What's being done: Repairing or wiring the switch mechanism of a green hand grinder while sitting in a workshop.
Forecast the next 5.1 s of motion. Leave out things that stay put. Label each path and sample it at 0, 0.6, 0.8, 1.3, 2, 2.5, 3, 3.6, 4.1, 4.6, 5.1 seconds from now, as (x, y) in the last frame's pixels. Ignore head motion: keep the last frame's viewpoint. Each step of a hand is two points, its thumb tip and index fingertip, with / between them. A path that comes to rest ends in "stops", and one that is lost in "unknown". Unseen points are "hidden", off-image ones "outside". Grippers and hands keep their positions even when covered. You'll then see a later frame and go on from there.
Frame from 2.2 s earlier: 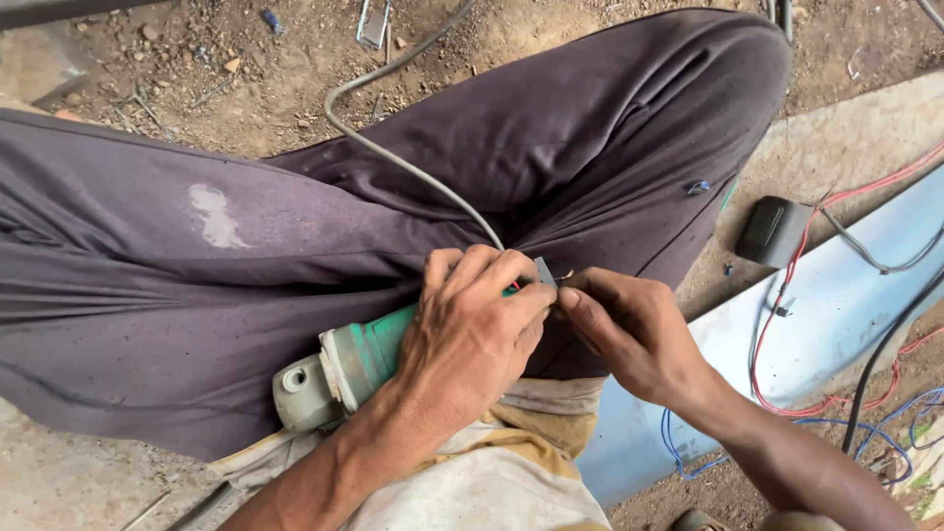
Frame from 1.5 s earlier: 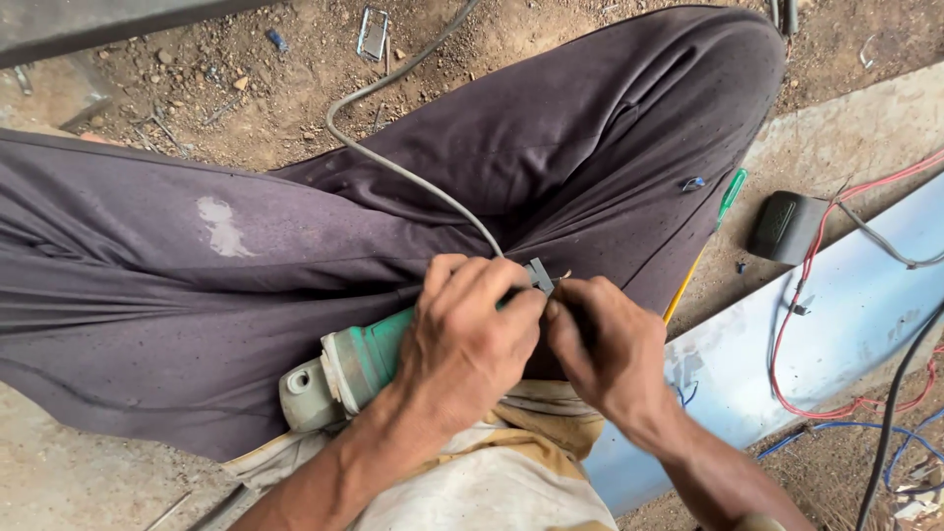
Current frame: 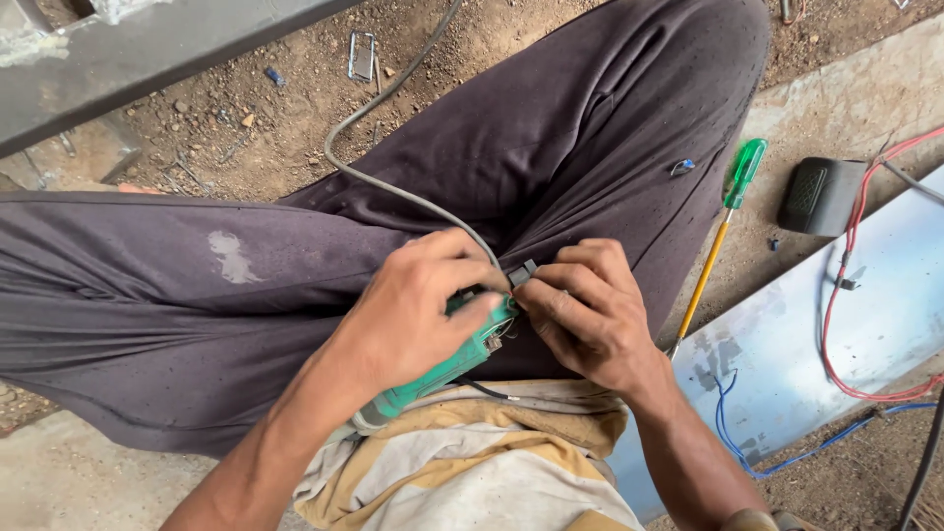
green angle grinder: (447, 363) (411, 390) (438, 382) (448, 384) (428, 399) (413, 411) (414, 409) (479, 356) (451, 372) (411, 394) (436, 385)
left hand: (497, 309)/(497, 293) (507, 320)/(504, 299) (517, 312)/(519, 301) (521, 316)/(524, 298) (522, 320)/(525, 301) (519, 312)/(522, 302) (524, 313)/(523, 301) (523, 317)/(521, 301) (505, 313)/(502, 301) (509, 330)/(518, 309) (505, 328)/(524, 307)
right hand: (525, 306)/(524, 286) (531, 311)/(529, 284) (534, 316)/(533, 286) (534, 320)/(534, 292) (542, 318)/(537, 294) (536, 315)/(532, 292) (533, 312)/(532, 296) (527, 329)/(533, 303) (521, 326)/(530, 302) (530, 322)/(535, 299) (529, 319)/(534, 300)

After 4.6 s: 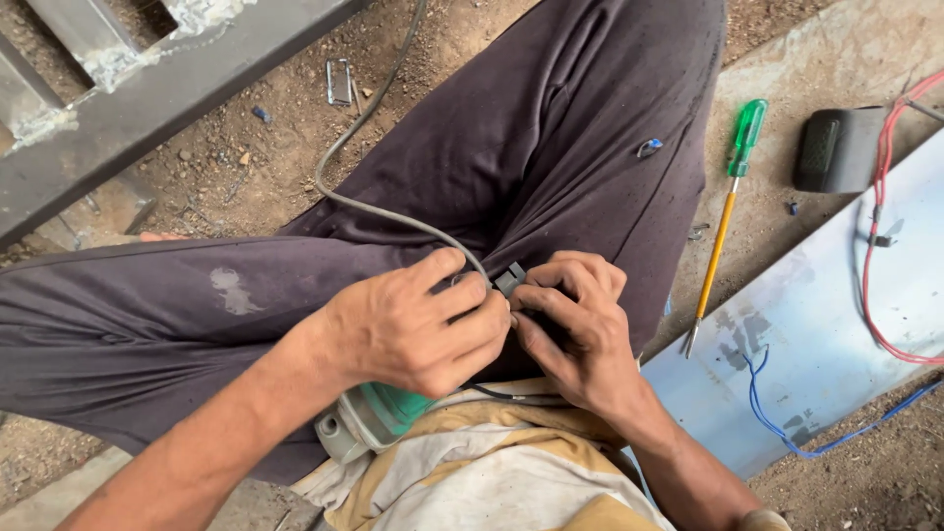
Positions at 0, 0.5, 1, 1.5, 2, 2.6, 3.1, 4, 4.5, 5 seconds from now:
green angle grinder: (398, 404) (422, 393) (429, 388) (425, 378) (429, 379) (423, 385) (428, 381) (422, 383) (434, 380) (428, 392)
left hand: (486, 334)/(491, 312) (484, 331)/(498, 309) (486, 331)/(502, 306) (487, 326)/(502, 306) (497, 310)/(483, 303) (499, 313)/(488, 307) (486, 312)/(508, 291) (498, 329)/(494, 312) (490, 328)/(502, 288) (505, 330)/(508, 311)
right hand: (517, 321)/(517, 299) (514, 319)/(516, 299) (514, 322)/(515, 304) (512, 320)/(514, 296) (514, 321)/(514, 300) (513, 321)/(516, 300) (517, 319)/(520, 296) (516, 324)/(522, 296) (556, 328)/(566, 309) (528, 334)/(525, 306)

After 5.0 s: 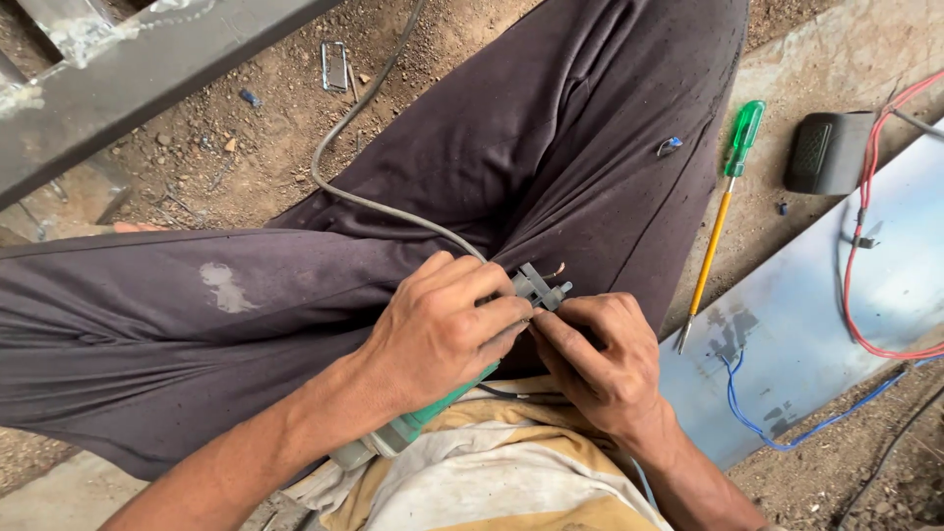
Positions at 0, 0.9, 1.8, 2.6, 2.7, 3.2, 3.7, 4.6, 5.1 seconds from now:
green angle grinder: (440, 398) (492, 336) (492, 337) (483, 324) (483, 323) (495, 314) (449, 403) (439, 382) (438, 378)
left hand: (520, 335)/(525, 316) (515, 350)/(520, 307) (512, 351)/(518, 309) (514, 350)/(522, 311) (515, 349)/(524, 312) (516, 343)/(527, 315) (538, 330)/(548, 291) (496, 309)/(512, 292) (481, 297)/(487, 293)
right hand: (540, 339)/(540, 310) (542, 339)/(549, 309) (541, 340)/(545, 307) (536, 328)/(547, 306) (538, 328)/(547, 307) (543, 331)/(552, 305) (583, 338)/(587, 328) (553, 329)/(566, 314) (543, 331)/(556, 319)

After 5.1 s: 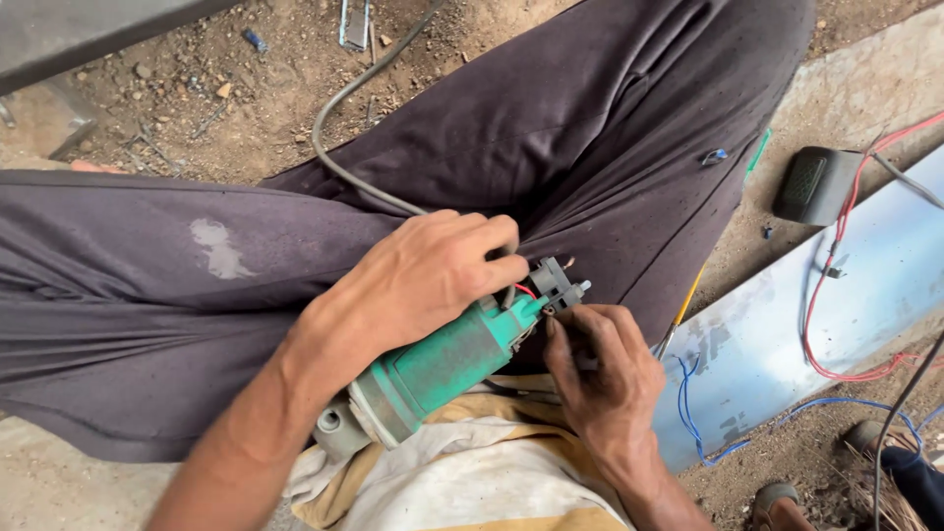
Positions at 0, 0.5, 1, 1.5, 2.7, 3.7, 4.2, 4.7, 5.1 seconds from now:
green angle grinder: (443, 363) (459, 376) (536, 307) (531, 312) (524, 298) (513, 303) (443, 370) (440, 376) (428, 411)
left hand: (499, 282)/(505, 278) (505, 299)/(511, 273) (553, 317)/(541, 262) (544, 333)/(539, 285) (537, 325)/(558, 297) (524, 330)/(535, 307) (529, 307)/(541, 293) (531, 305)/(544, 292) (540, 324)/(539, 313)
right hand: (553, 323)/(569, 312) (560, 319)/(573, 307) (572, 318)/(583, 311) (596, 324)/(596, 312) (594, 332)/(586, 320) (550, 330)/(555, 306) (549, 319)/(566, 295) (546, 317)/(556, 297) (562, 324)/(559, 321)

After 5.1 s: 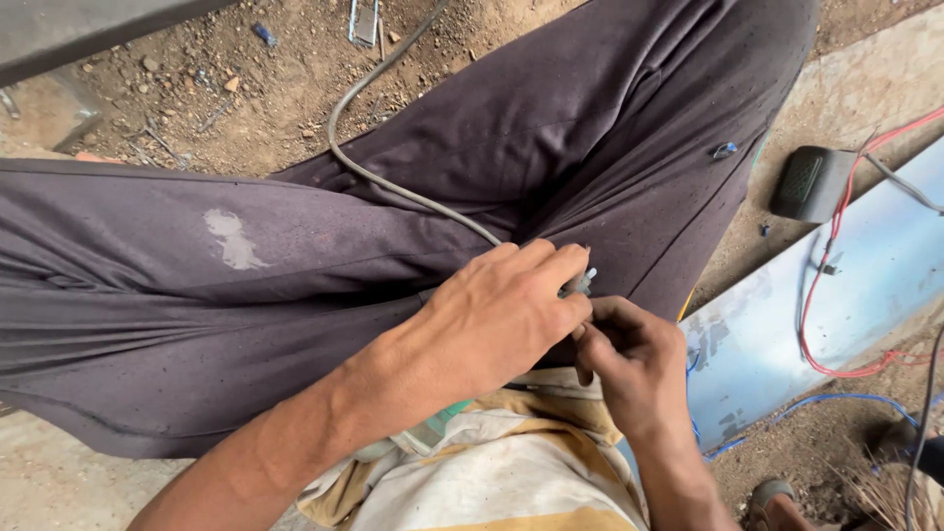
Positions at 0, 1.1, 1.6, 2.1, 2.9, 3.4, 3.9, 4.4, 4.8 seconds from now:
green angle grinder: (451, 410) (446, 410) (442, 433) (451, 404) (452, 417) (474, 395) (406, 328) (401, 325) (352, 339)
blue-handled pliers: hidden hidden hidden hidden hidden hidden (730, 295) (553, 268) (567, 265)
left hand: (565, 322)/(563, 311) (549, 309)/(564, 299) (560, 328)/(571, 315) (554, 323)/(553, 324) (558, 330)/(565, 320) (546, 314)/(544, 302) (475, 257)/(491, 213) (435, 244)/(463, 209) (362, 275)/(376, 243)
right hand: (579, 322)/(575, 319) (576, 339)/(594, 305) (588, 340)/(589, 329) (670, 359)/(679, 341) (682, 309)/(676, 301) (644, 271)/(671, 249) (682, 312)/(685, 311) (597, 333)/(600, 275) (593, 332)/(602, 266)

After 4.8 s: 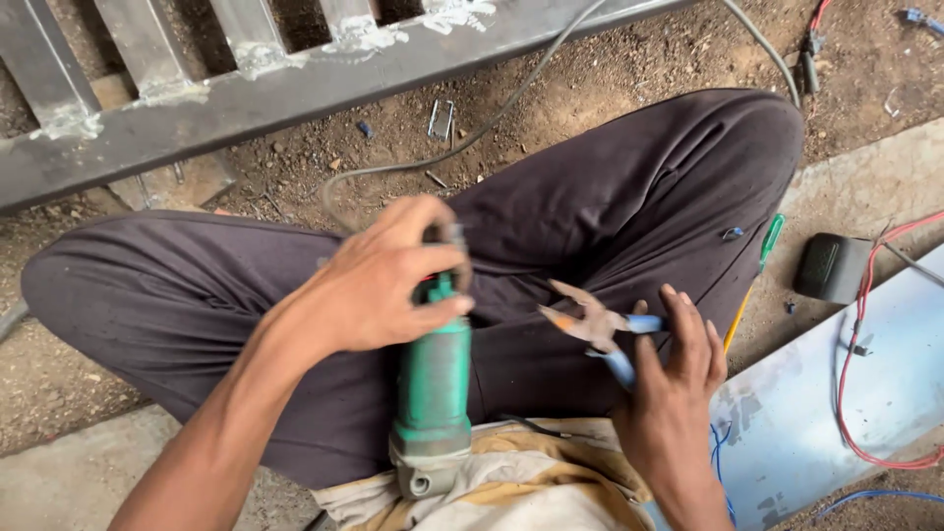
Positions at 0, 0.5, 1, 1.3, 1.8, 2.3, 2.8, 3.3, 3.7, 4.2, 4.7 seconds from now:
green angle grinder: (435, 369) (413, 350) (403, 358) (404, 360) (416, 351) (411, 416) (370, 435) (391, 404) (420, 354) (506, 378) hidden
blue-handled pliers: (611, 327) (549, 286) (467, 257) (464, 261) (485, 268) (504, 345) (497, 295) (386, 246) (407, 220) (600, 288) (707, 346)
grey power cable: (326, 186) (326, 186) (326, 186) (326, 186) (326, 186) (326, 186) (326, 186) (306, 219) (244, 241) (448, 166) (473, 181)
left hand: (447, 316)/(461, 292) (413, 256)/(405, 246) (376, 265)/(365, 256) (370, 268)/(365, 256) (401, 270)/(392, 229) (377, 385)/(370, 317) (351, 443)/(344, 344) (351, 408)/(289, 332) (238, 450)/(197, 402) (603, 334)/(594, 294) (760, 407)/(774, 349)
right hand: (634, 389)/(642, 329) (582, 341)/(566, 253) (521, 281)/(506, 246) (518, 287)/(500, 251) (531, 303)/(511, 286) (551, 373)/(518, 344) (507, 370)/(450, 320) (387, 351)/(390, 315) (391, 298)/(401, 282) (567, 330)/(581, 316) (643, 383)/(646, 287)

